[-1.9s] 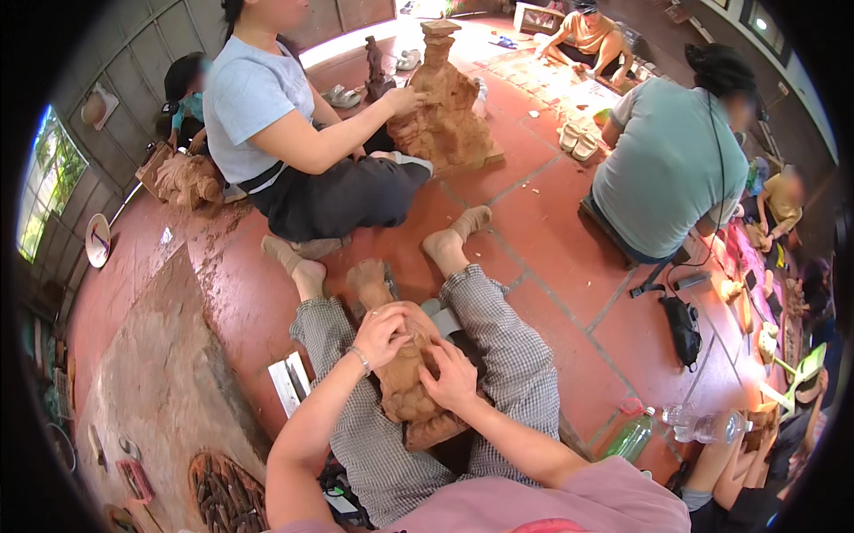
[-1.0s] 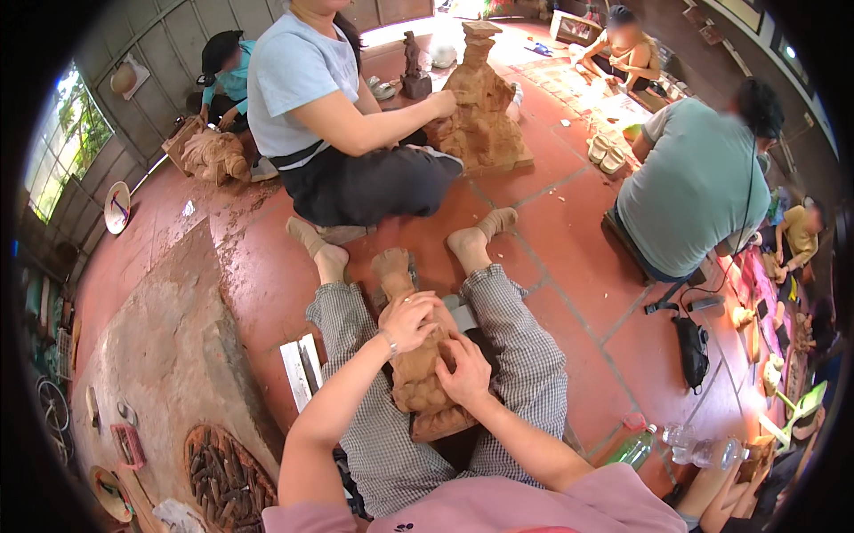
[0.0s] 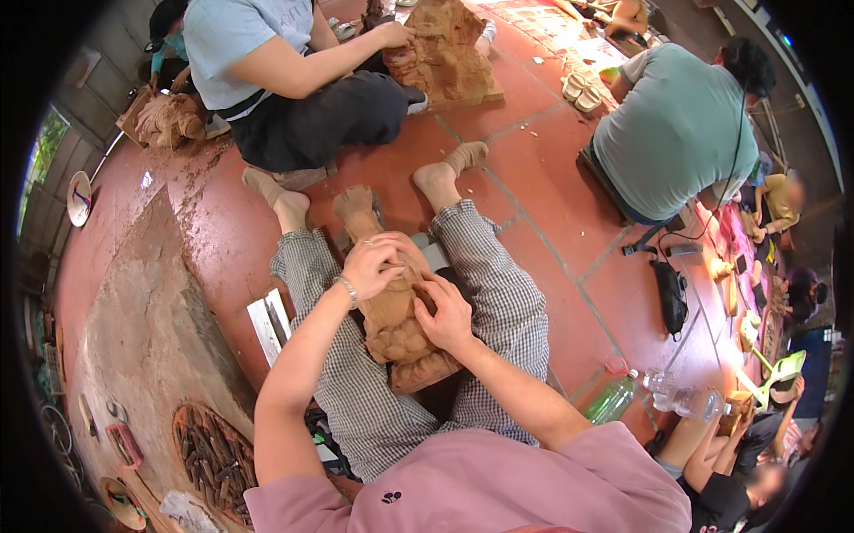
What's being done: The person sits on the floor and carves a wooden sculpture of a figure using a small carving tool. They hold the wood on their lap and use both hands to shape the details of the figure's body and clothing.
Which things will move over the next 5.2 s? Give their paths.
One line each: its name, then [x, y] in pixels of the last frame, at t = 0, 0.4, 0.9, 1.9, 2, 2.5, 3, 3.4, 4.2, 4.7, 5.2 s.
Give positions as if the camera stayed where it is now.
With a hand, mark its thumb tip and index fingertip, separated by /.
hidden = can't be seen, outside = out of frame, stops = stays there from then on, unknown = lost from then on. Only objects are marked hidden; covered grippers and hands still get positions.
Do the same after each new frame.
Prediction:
carved wooden figure statue: [394, 300] [394, 302] [394, 300] [394, 295] [393, 297] [391, 294] [390, 292] [394, 297] [386, 275] stops
small carving tool: [403, 265] [411, 268] [397, 266] [391, 252] [405, 251] [369, 249] [399, 254] [409, 257] hidden hidden hidden
left hand: [400, 271]/[388, 267] [408, 270]/[396, 266] [395, 271]/[381, 265] [385, 252]/[371, 248] [400, 252]/[387, 248] [362, 251]/[356, 241] [396, 257]/[391, 250] [404, 256]/[398, 249] [423, 250]/[418, 255] [421, 281]/[411, 276] [424, 277]/[417, 275]
right hand: [418, 302]/[421, 285] [421, 302]/[423, 286] [421, 301]/[422, 286] [424, 300]/[426, 287] [423, 301]/[423, 287] [424, 300]/[423, 288] [424, 300]/[423, 289] [428, 295]/[427, 283] [424, 272]/[425, 262] [451, 332]/[455, 304] [470, 358]/[471, 351]

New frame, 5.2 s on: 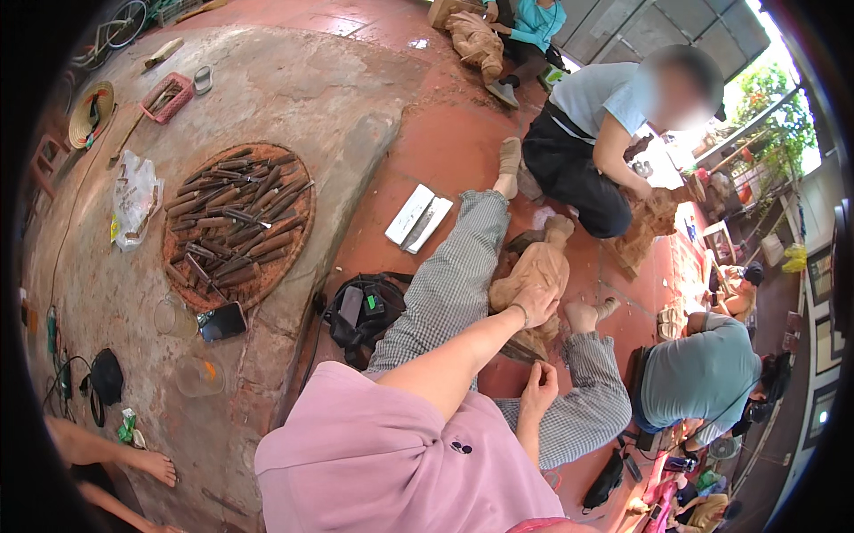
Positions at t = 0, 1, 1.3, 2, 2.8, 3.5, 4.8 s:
carved wooden figure statue: [534, 280] [531, 287] [533, 289] [532, 291] [538, 283] [541, 288] [513, 298]
small carving tool: hidden hidden hidden hidden hidden [535, 319] [544, 278]
left hand: [555, 301]/[551, 296] [554, 305]/[552, 300] [555, 307]/[553, 300] [549, 307]/[546, 303] [543, 310]/[539, 307] [532, 315]/[534, 309] [541, 275]/[542, 269]
right hand: [540, 363]/[537, 362] [580, 414]/[564, 420] [659, 460]/[635, 461] [650, 451]/[631, 450] [641, 353]/[631, 363] [531, 325]/[535, 295] [521, 331]/[518, 335]

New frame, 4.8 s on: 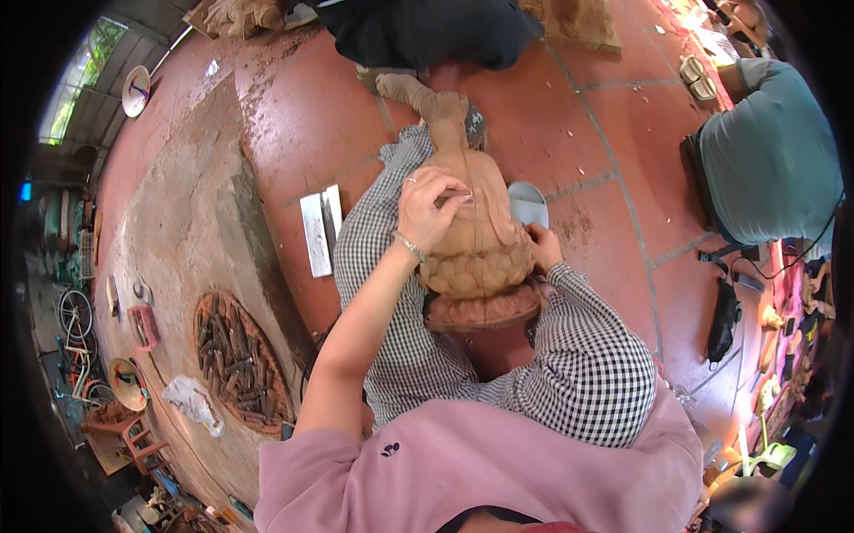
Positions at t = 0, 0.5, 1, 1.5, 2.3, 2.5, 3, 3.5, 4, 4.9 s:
small carving tool: [468, 199] [469, 200] [478, 203] [483, 201] [485, 205] [477, 204] [490, 206] [474, 199] [461, 199] [470, 195]
left hand: [461, 198]/[456, 191] [459, 202]/[457, 197] [471, 203]/[465, 197] [475, 201]/[471, 196] [480, 202]/[477, 198] [470, 202]/[467, 197] [482, 201]/[481, 199] [466, 201]/[467, 195] [455, 198]/[453, 191] [461, 196]/[462, 189]

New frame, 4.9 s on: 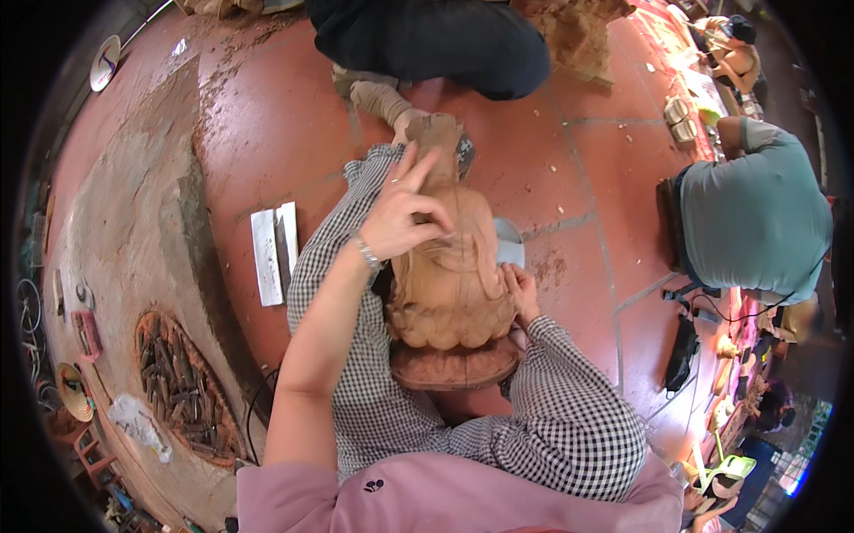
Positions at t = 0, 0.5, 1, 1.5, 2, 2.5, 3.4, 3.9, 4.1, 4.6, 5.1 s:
small carving tool: [450, 236] [420, 212] [440, 221] [464, 232] [481, 239] [434, 222] [444, 238] [433, 236] [456, 253] [451, 251] [433, 251]
left hand: [440, 236]/[442, 228] [412, 214]/[413, 201] [431, 215]/[432, 208] [455, 227]/[453, 220] [472, 232]/[471, 228] [418, 218]/[419, 209] [434, 233]/[439, 224] [427, 236]/[430, 230] [449, 246]/[451, 244] [441, 245]/[442, 243] [428, 245]/[429, 241]
right hand: [503, 264]/[500, 280] [506, 262]/[502, 278] [505, 265]/[501, 280] [504, 264]/[499, 278] [505, 267]/[499, 277] [505, 269]/[499, 277] [496, 269]/[492, 270] stops

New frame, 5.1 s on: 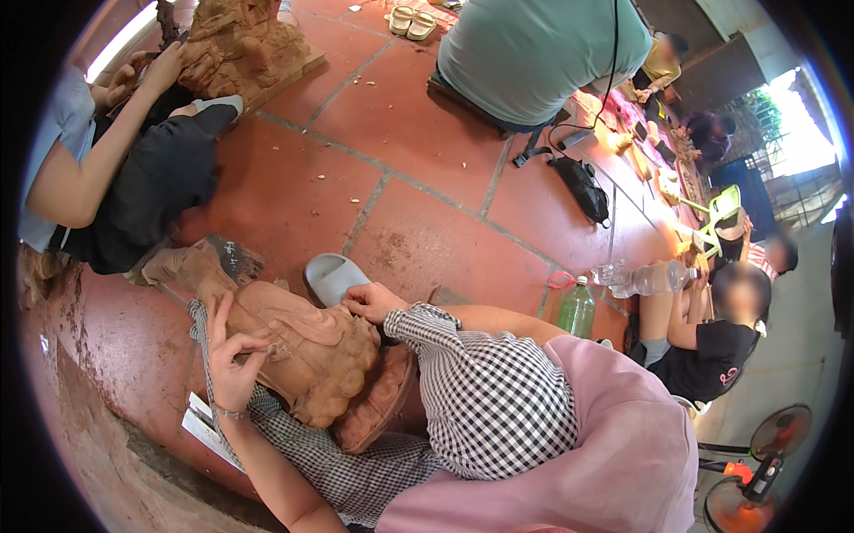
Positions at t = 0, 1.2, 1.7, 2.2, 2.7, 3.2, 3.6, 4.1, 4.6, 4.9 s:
small carving tool: [272, 349] [288, 333] [290, 332] [286, 329] [291, 332] [272, 341] [265, 344] [292, 334] [234, 337] [263, 345]
left hand: [266, 348]/[262, 347] [281, 336]/[274, 336] [281, 335]/[275, 335] [276, 334]/[272, 333] [276, 336]/[275, 332] [259, 343]/[258, 339] [256, 346]/[252, 339] [285, 332]/[280, 331] [233, 346]/[226, 340] [255, 350]/[249, 342]

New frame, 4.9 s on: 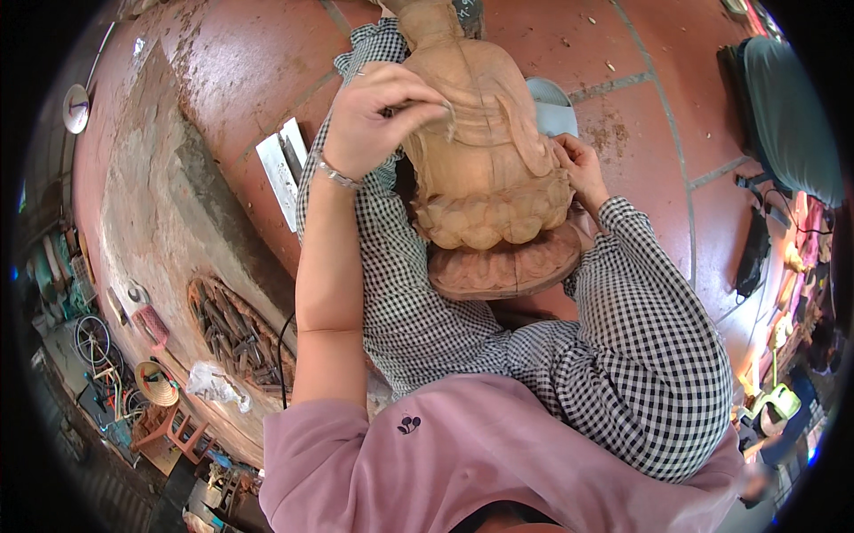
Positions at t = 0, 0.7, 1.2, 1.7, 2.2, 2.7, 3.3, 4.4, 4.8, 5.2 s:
small carving tool: [450, 115] [492, 129] [480, 127] [472, 121] [499, 113] [510, 115] [500, 121] [506, 84] [502, 97] [506, 93]
left hand: [433, 113]/[437, 100] [487, 123]/[485, 112] [476, 112]/[461, 109] [458, 112]/[447, 109] [487, 109]/[473, 102] [498, 110]/[489, 103] [495, 123]/[496, 114] [500, 93]/[486, 97] [493, 97]/[478, 103] [496, 83]/[493, 75]

